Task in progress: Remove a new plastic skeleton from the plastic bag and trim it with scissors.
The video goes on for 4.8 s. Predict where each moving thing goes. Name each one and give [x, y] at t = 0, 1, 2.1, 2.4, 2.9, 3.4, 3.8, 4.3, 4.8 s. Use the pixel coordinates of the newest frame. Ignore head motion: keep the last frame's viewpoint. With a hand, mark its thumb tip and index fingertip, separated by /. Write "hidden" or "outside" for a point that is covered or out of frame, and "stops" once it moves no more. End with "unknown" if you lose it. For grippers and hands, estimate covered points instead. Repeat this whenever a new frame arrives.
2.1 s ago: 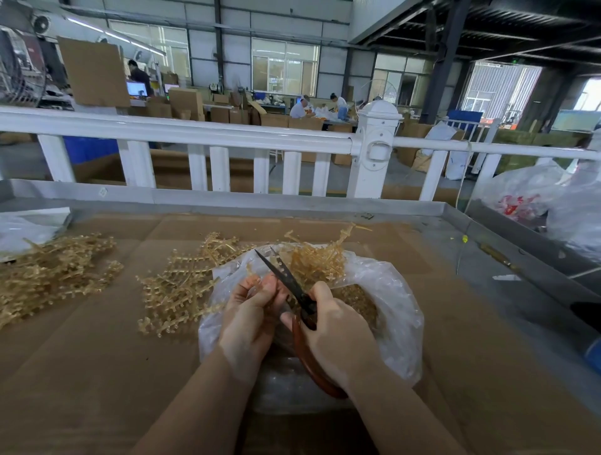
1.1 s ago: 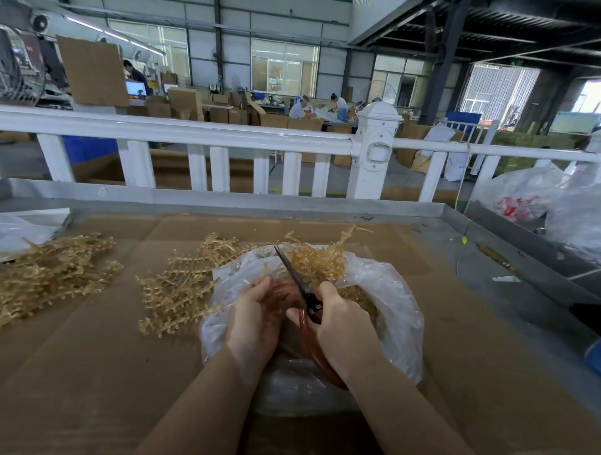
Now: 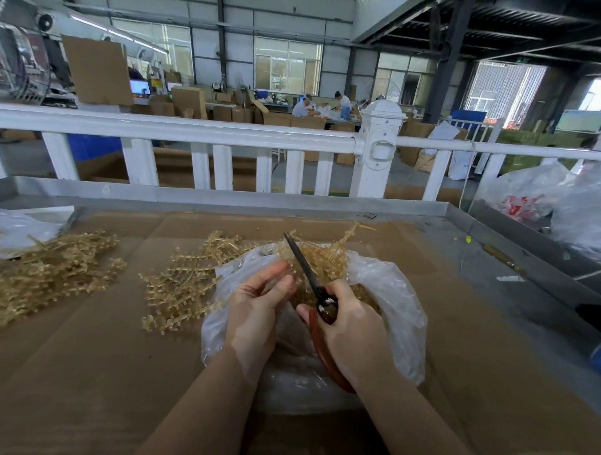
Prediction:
scissors with red-brown handles: [326, 305] [321, 308] [323, 307] [318, 308] [320, 310] [324, 313] [325, 306] [319, 308] [313, 303]
gold plastic branch skeleton: [291, 281] [273, 266] [275, 270] [271, 279] [277, 280] [277, 275] [283, 282] stops
left hand: [293, 282]/[290, 263] [279, 284]/[273, 255] [275, 280]/[271, 269] [272, 279]/[264, 271] [276, 282]/[264, 273] [282, 283]/[270, 270] [283, 271]/[292, 268] [275, 280]/[279, 274] [280, 280]/[287, 276]
right hand: [297, 306]/[315, 294] [294, 318]/[316, 309] [294, 313]/[314, 302] [291, 321]/[313, 305] [290, 323]/[316, 310] [294, 322]/[316, 307] [294, 312]/[320, 305] [291, 320]/[313, 307] [285, 310]/[308, 297]

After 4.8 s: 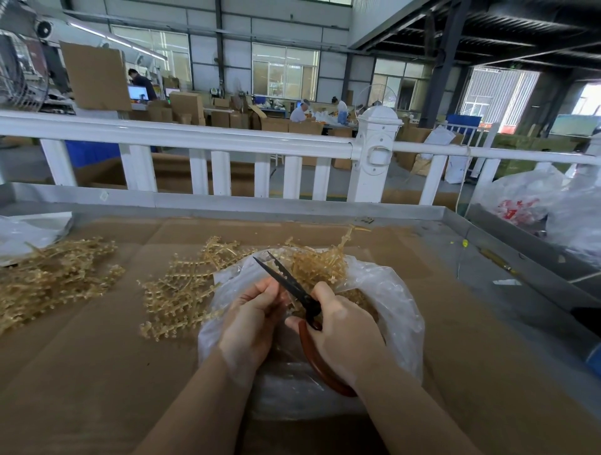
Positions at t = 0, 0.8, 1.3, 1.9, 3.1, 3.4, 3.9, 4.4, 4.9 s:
scissors with red-brown handles: [312, 309] [310, 311] [322, 284] [352, 276] [338, 282] [338, 284] [332, 302] [344, 289] [342, 295]
gold plastic branch skeleton: [282, 288] [283, 288] [296, 283] [298, 278] [295, 288] [282, 279] [268, 279] [298, 290] [284, 283]
left hand: [278, 285]/[286, 282] [282, 288]/[287, 287] [301, 291]/[303, 292] [296, 281]/[306, 283] [323, 308]/[314, 298] [304, 291]/[282, 301] [288, 280]/[290, 284] [324, 308]/[323, 302] [300, 289]/[296, 292]
right hand: [283, 316]/[306, 302] [286, 309]/[309, 300] [303, 293]/[314, 273] [337, 277]/[338, 264] [318, 293]/[320, 267] [307, 285]/[317, 268] [305, 302]/[317, 292] [320, 295]/[329, 278] [311, 296]/[326, 284]

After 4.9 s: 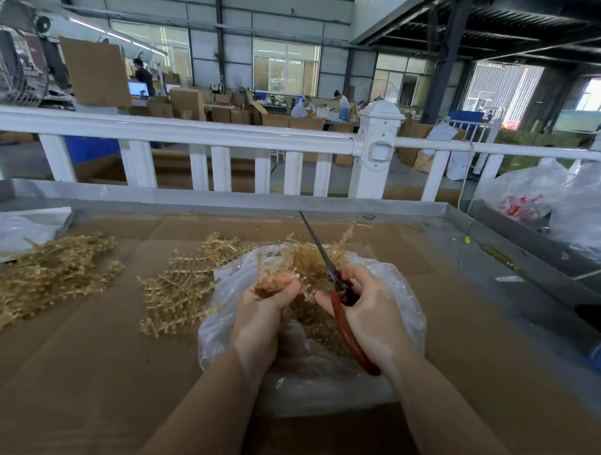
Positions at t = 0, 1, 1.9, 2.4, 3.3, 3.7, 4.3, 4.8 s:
scissors with red-brown handles: [343, 292] [331, 309] [333, 317] [332, 319] [320, 311] [321, 313] [321, 313] [320, 306]
gold plastic branch skeleton: [285, 280] [262, 281] [265, 277] [262, 277] [270, 281] [268, 281] [273, 280] [278, 283]
left hand: [300, 285]/[297, 288] [278, 282]/[272, 286] [283, 283]/[275, 283] [282, 276]/[276, 280] [287, 283]/[286, 288] [283, 282]/[272, 289] [288, 284]/[280, 290] [293, 291]/[291, 296]
right hand: [312, 293]/[327, 280] [302, 320]/[320, 300] [302, 324]/[321, 312] [302, 323]/[322, 315] [291, 315]/[316, 306] [291, 322]/[315, 312] [292, 315]/[316, 308] [294, 312]/[314, 304]

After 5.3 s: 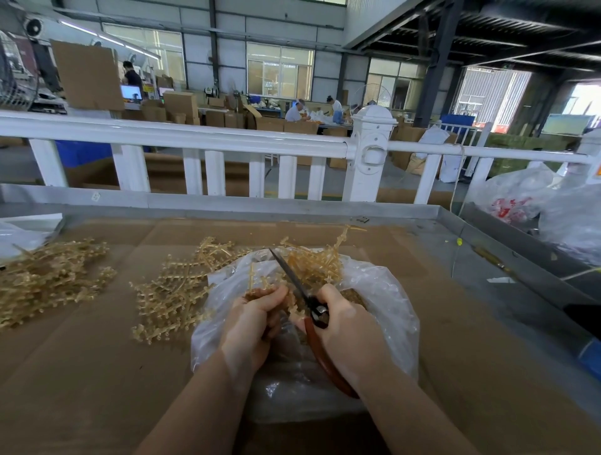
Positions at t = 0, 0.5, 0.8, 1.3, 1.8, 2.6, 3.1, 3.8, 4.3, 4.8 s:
scissors with red-brown handles: [316, 309] [324, 302] [330, 305] [315, 313] [319, 315] [315, 313] [317, 312] [315, 314] [311, 310] [320, 308]
left hand: [290, 293]/[287, 299] [280, 288]/[280, 282] [289, 297]/[289, 284] [276, 285]/[282, 281] [271, 285]/[274, 280] [278, 292]/[279, 284] [285, 295]/[289, 285] [286, 292]/[286, 286] [289, 295]/[289, 289] [297, 295]/[290, 287]
right hand: [291, 310]/[308, 302] [305, 301]/[312, 291] [314, 303]/[321, 300] [284, 318]/[302, 309] [291, 319]/[309, 307] [288, 317]/[309, 307] [289, 315]/[312, 310] [286, 315]/[309, 310] [283, 305]/[306, 302] [294, 303]/[313, 299]

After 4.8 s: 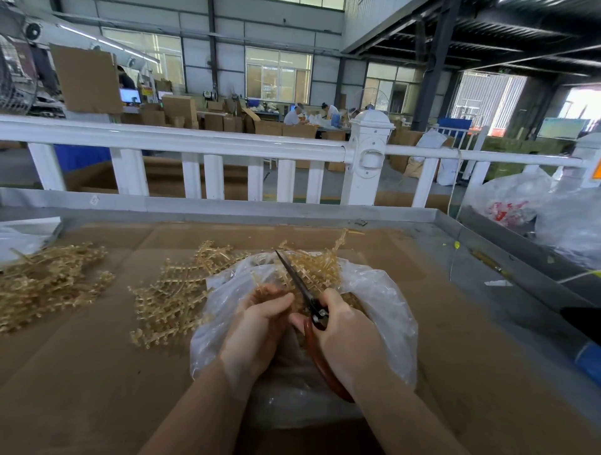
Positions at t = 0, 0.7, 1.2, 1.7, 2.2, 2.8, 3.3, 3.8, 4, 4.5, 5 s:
scissors with red-brown handles: [317, 312] [324, 325] [320, 325] [311, 325] [311, 327] [313, 326] [316, 324] stops
gold plastic branch skeleton: [273, 293] [249, 288] [250, 284] [250, 285] [253, 285] [264, 285] [265, 285] [262, 285] [266, 285] [266, 285] [273, 286]
left hand: [295, 300]/[288, 291] [265, 292]/[258, 279] [266, 289]/[257, 283] [269, 291]/[257, 287] [269, 289]/[258, 286] [276, 295]/[271, 288] [276, 295]/[270, 289] [276, 295]/[270, 289] [278, 298]/[272, 291] [280, 298]/[273, 291] [284, 303]/[283, 292]
right hand: [292, 307]/[311, 303] [292, 336]/[313, 324] [290, 332]/[310, 324] [283, 329]/[306, 326] [282, 332]/[304, 323] [284, 327]/[306, 320] [286, 326]/[303, 318] [284, 324]/[302, 316] [283, 324]/[303, 318] [282, 329]/[306, 322] [283, 332]/[306, 321]

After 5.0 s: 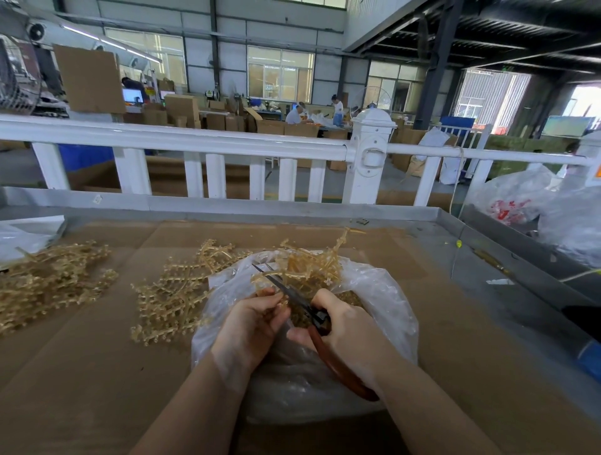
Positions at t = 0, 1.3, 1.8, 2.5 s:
gold plastic branch skeleton: [274, 284] [284, 281] [294, 286] [299, 281]
left hand: [286, 300]/[285, 290] [289, 301]/[280, 289] [302, 309]/[295, 294] [274, 274]/[285, 279]
right hand: [284, 329]/[307, 319] [308, 287]/[312, 275] [300, 285]/[309, 296] [333, 301]/[332, 294]

